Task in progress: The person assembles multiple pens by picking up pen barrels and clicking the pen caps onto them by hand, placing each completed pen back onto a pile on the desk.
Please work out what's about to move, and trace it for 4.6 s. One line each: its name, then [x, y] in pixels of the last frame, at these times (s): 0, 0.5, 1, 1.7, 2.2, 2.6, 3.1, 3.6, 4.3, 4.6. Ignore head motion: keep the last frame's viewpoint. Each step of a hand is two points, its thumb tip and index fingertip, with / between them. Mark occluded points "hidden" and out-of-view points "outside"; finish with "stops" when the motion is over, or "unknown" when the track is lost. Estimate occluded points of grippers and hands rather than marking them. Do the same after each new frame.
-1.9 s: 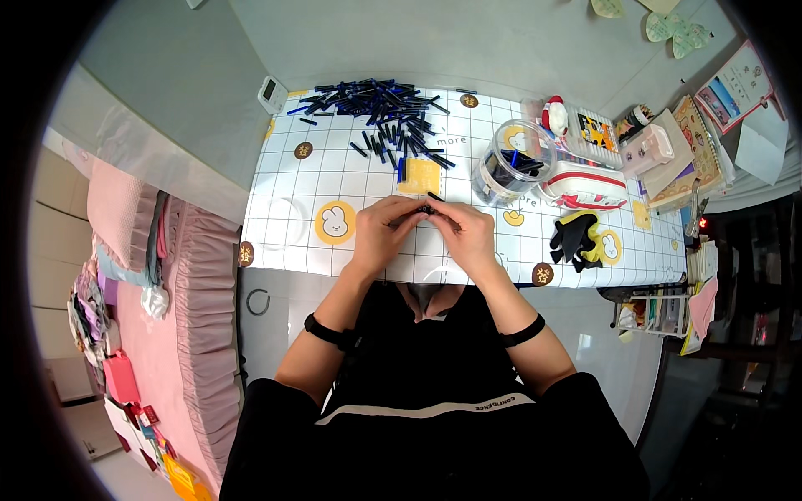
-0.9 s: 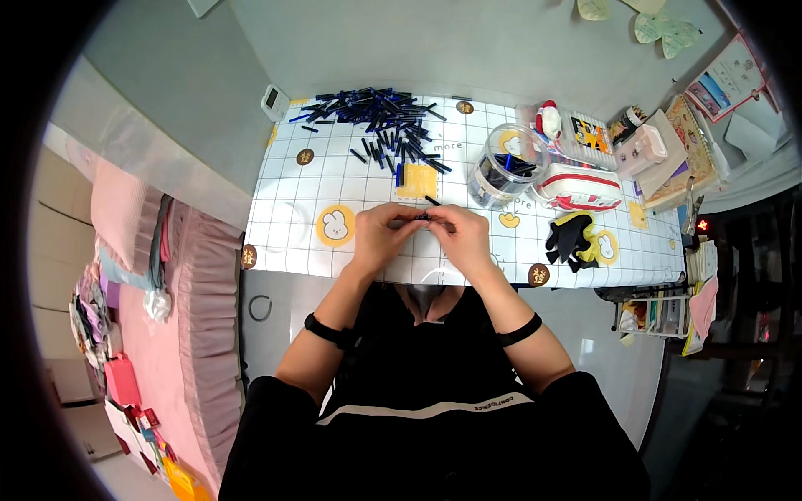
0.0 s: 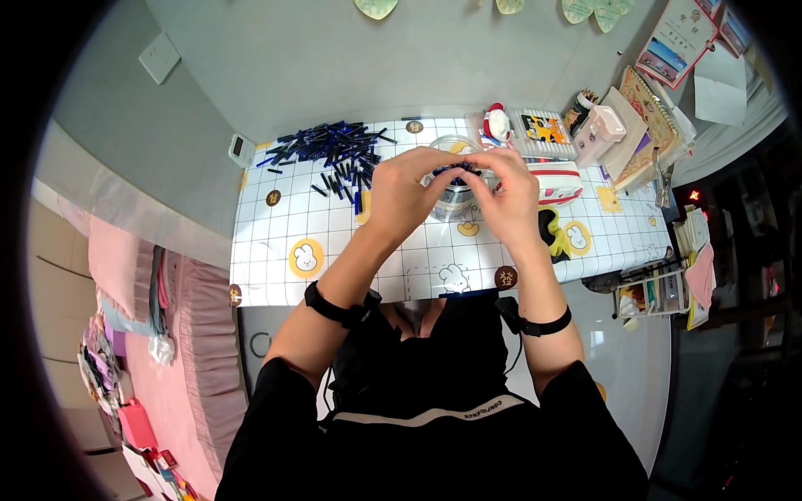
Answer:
blue ink cartridge: [358, 202] [360, 203] [375, 210] [380, 220] [372, 215] [369, 218] [367, 217] [374, 225] [369, 241] [376, 244]
dark ink cartridge: [392, 225] [389, 223] [396, 210] [392, 221] [397, 209] [397, 203] [393, 218] [389, 230] [397, 226] [395, 221]
left hand: [480, 169]/[481, 151] [377, 201]/[379, 187] [399, 224]/[403, 206] [401, 225]/[402, 217] [391, 220]/[393, 210] [389, 218]/[391, 206] [387, 217]/[389, 205] [401, 224]/[399, 212] [394, 241]/[387, 235] [394, 244]/[390, 235]
right hand: [491, 172]/[495, 155] [426, 231]/[423, 219] [425, 214]/[420, 210] [424, 220]/[410, 207] [433, 209]/[428, 198] [432, 197]/[428, 184] [427, 213]/[424, 204] [417, 216]/[415, 209] [426, 228]/[424, 218] [422, 221]/[421, 211]

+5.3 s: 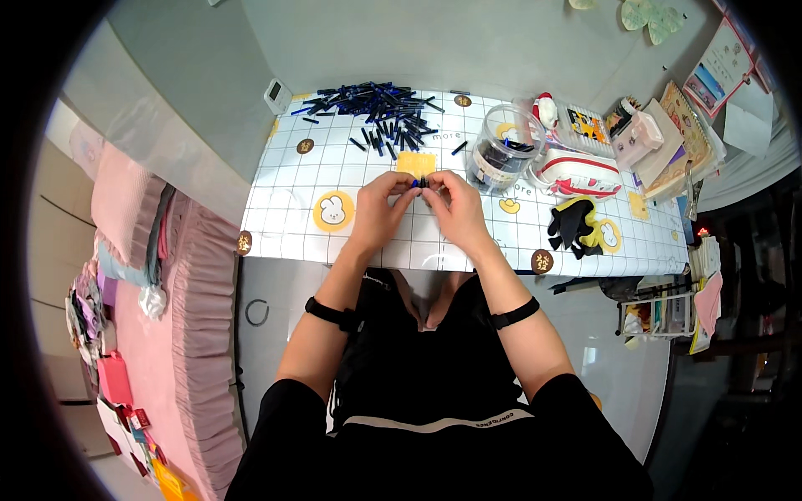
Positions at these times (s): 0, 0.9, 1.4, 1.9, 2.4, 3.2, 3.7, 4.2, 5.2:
blue ink cartridge: [414, 184] [416, 170] [410, 156] [410, 149] [421, 149] [417, 163] [479, 123] [499, 124] hidden
dark ink cartridge: [425, 184] [425, 170] [418, 158] [424, 151] [430, 150] [428, 161] [496, 122] [517, 127] hidden
left hand: [442, 188]/[435, 177] [443, 173]/[438, 161] [437, 161]/[432, 151] [442, 152]/[436, 143] [449, 152]/[446, 145] [446, 166]/[441, 155] [505, 131]/[506, 110] [525, 126]/[527, 114] [389, 149]/[402, 138]
right hand: [447, 188]/[452, 176] [448, 172]/[449, 157] [436, 163]/[442, 149] [444, 155]/[452, 145] [450, 153]/[454, 140] [452, 164]/[452, 153] [522, 132]/[528, 114] [541, 132]/[544, 121] [418, 164]/[424, 133]

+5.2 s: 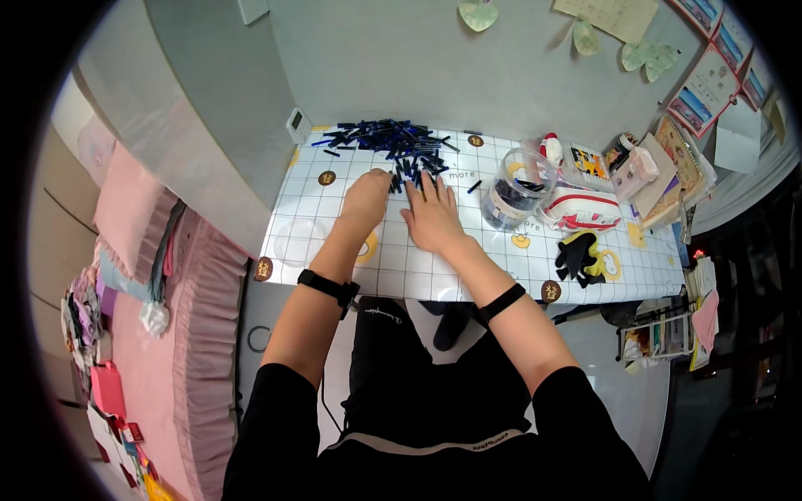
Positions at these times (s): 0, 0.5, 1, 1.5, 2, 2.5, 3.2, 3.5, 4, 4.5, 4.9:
dark ink cartridge: [373, 187] [372, 192] [353, 214] [361, 223] [399, 236] [395, 230] [379, 239] [381, 237] [392, 234] [391, 222] [422, 214]
bunch of dark ink cartridges: hidden [413, 214] [416, 227] [406, 234] [412, 227] [418, 221] [402, 243] [412, 236] [417, 223] [421, 226] [434, 214]
left hand: [400, 191]/[412, 181] [424, 217]/[429, 206] [424, 234]/[426, 216] [370, 231]/[379, 214] [424, 241]/[421, 226] [422, 233]/[410, 226] [400, 243]/[397, 231] [406, 239]/[399, 225] [414, 239]/[406, 232] [415, 227]/[413, 217] [443, 220]/[437, 212]
right hand: [428, 207]/[433, 177] [438, 223]/[434, 199] [445, 231]/[445, 215] [440, 235]/[437, 223] [442, 225]/[437, 213] [447, 223]/[447, 215] [436, 243]/[424, 236] [444, 236]/[432, 229] [443, 227]/[440, 217] [448, 229]/[447, 221] [457, 217]/[458, 205]

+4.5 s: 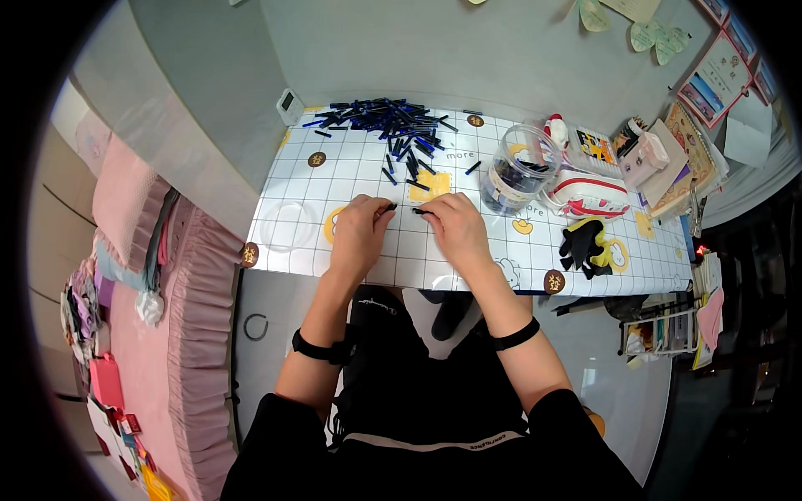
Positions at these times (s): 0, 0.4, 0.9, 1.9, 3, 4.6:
dark ink cartridge: [388, 208] [420, 200] [418, 209] [419, 213] [470, 177] hidden
bunch of dark ink cartridges: [420, 212] [432, 199] [425, 210] [426, 212] [486, 183] hidden
dark ink cartridge: [472, 168] [472, 168] [472, 168] [472, 168] hidden [457, 183]
left hand: [413, 212]/[411, 202] [442, 205]/[436, 197] [438, 213]/[435, 203] [435, 217]/[437, 203] [495, 188]/[498, 171] [407, 223]/[411, 203]
right hand: [448, 214]/[446, 207] [456, 202]/[458, 189] [447, 215]/[444, 199] [448, 218]/[445, 194] [509, 189]/[512, 172] [444, 214]/[467, 187]

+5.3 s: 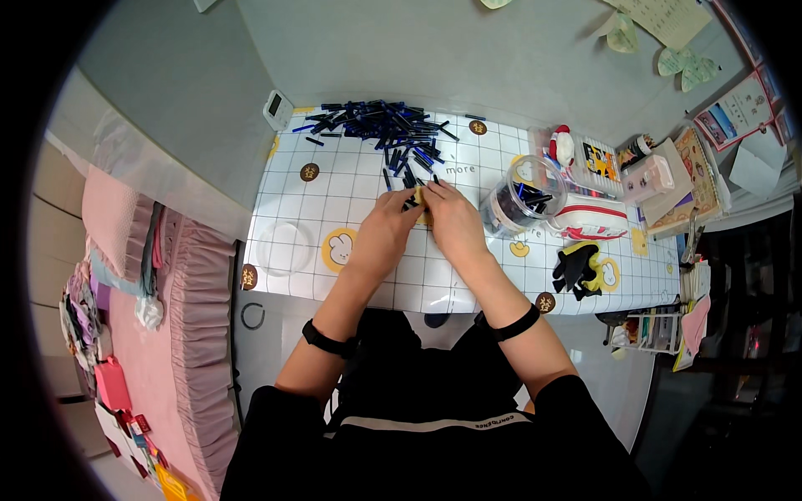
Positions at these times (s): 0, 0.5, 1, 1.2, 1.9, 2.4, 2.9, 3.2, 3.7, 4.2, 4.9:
dark ink cartridge: [436, 180] [442, 203] [432, 223] [424, 229] [423, 233] [422, 245] [425, 215] stops
bunch of dark ink cartridges: [409, 204] [420, 210] [406, 219] [400, 223] [392, 228] [392, 232] [409, 215] [415, 219] stops
left hand: [430, 219]/[444, 200] [435, 230]/[449, 209] [436, 234]/[443, 218] [431, 237]/[436, 224] [419, 232]/[425, 217] [412, 236]/[407, 227] [429, 221]/[425, 213] [436, 225]/[430, 215] [434, 219]/[433, 206] stops
right hand: [457, 205]/[449, 185] [468, 224]/[460, 214] [467, 227]/[461, 220] [464, 228]/[457, 222] [450, 237]/[450, 221] [448, 250]/[451, 239] [446, 223]/[451, 212] [447, 224]/[452, 215] [446, 221]/[449, 207] [446, 220]/[446, 202] [444, 225]/[450, 210]

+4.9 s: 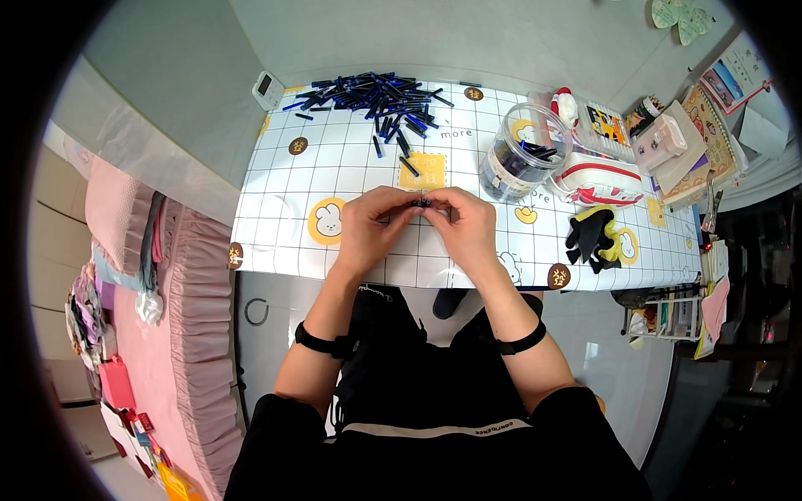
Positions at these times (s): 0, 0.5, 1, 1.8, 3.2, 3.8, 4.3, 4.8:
dark ink cartridge: [409, 167] [409, 167] [409, 167] [409, 167] hidden [409, 139] [411, 165] [422, 172]
dark ink cartridge: [377, 147] [377, 147] [377, 147] [377, 147] hidden [394, 144] [400, 170] [400, 166]
left hand: [438, 207]/[440, 189] [437, 204]/[439, 190] [440, 205]/[437, 193] [439, 200]/[438, 187] [448, 100]/[443, 66] [420, 172]/[424, 141] [428, 199]/[430, 166] [431, 195]/[439, 163]
right hand: [447, 208]/[452, 192] [446, 207]/[451, 190] [449, 207]/[450, 188] [446, 202]/[449, 186] [544, 142]/[552, 120] [431, 172]/[433, 141] [454, 207]/[438, 173] [455, 200]/[454, 182]

